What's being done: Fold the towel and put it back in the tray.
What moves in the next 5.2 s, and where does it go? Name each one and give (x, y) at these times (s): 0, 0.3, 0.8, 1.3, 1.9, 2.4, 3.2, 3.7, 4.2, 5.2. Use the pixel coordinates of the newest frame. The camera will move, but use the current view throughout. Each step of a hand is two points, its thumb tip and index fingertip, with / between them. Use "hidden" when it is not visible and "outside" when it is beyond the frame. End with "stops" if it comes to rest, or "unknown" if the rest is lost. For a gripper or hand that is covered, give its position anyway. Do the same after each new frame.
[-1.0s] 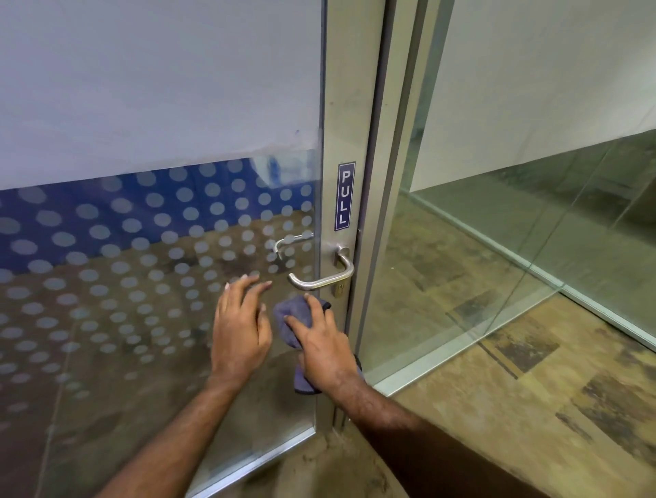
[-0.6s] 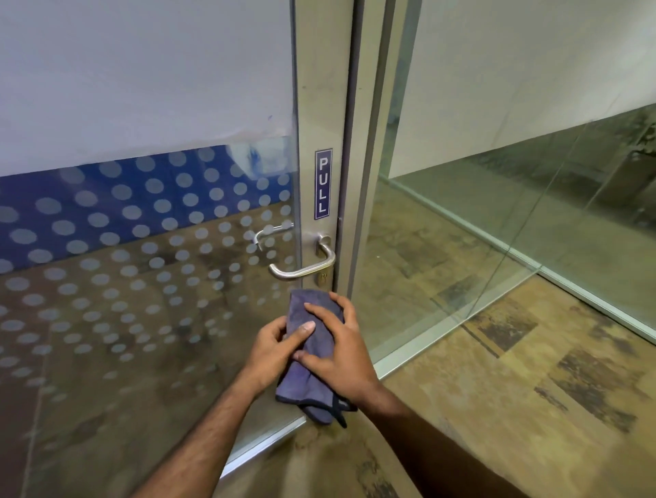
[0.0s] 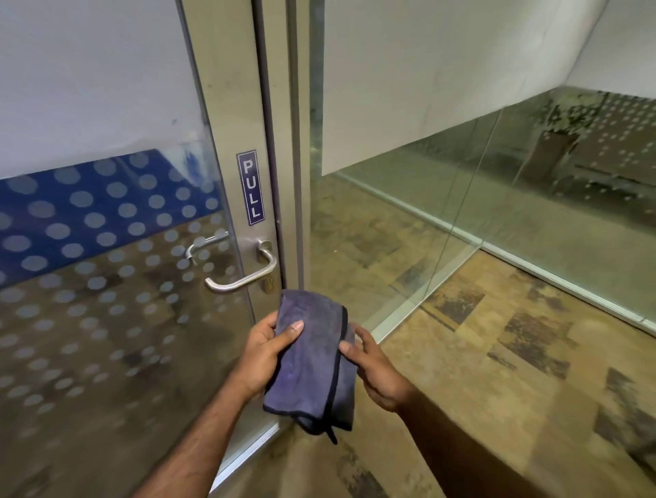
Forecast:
purple towel with black trim: (312, 359) (327, 350) (368, 339) (389, 334) (424, 334) (475, 347) (581, 460) outside outside outside
left hand: (304, 326)/(306, 316) (317, 313)/(316, 307) (356, 336)/(321, 292) (373, 353)/(375, 297) (413, 325)/(400, 311) (452, 325)/(447, 319) (566, 430)/(546, 413) outside outside outside
right hand: (328, 347)/(343, 325) (339, 350)/(337, 329) (380, 334)/(408, 294) (404, 358)/(404, 305) (446, 329)/(442, 321) (499, 336)/(496, 327) (609, 462)/(609, 430) outside outside outside

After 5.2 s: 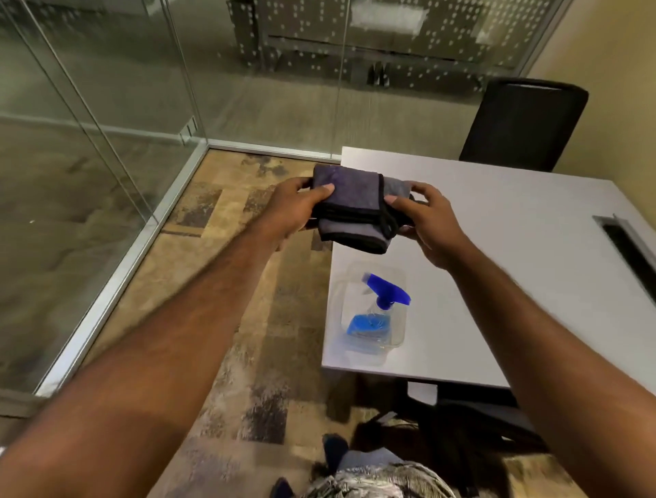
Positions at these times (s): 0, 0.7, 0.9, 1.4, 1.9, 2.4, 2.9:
purple towel with black trim: (358, 204) (377, 270) (373, 275) (373, 285) stops
left hand: (331, 187)/(330, 183) (356, 270)/(348, 263) (350, 278)/(345, 266) (352, 282)/(347, 278) (362, 293)/(364, 271) (355, 301)/(360, 275) (363, 296)/(366, 273)
right hand: (389, 199)/(397, 187) (400, 268)/(402, 262) (394, 279)/(401, 269) (396, 287)/(404, 282) (385, 303)/(381, 282) (376, 311)/(371, 282) (373, 303)/(371, 288)

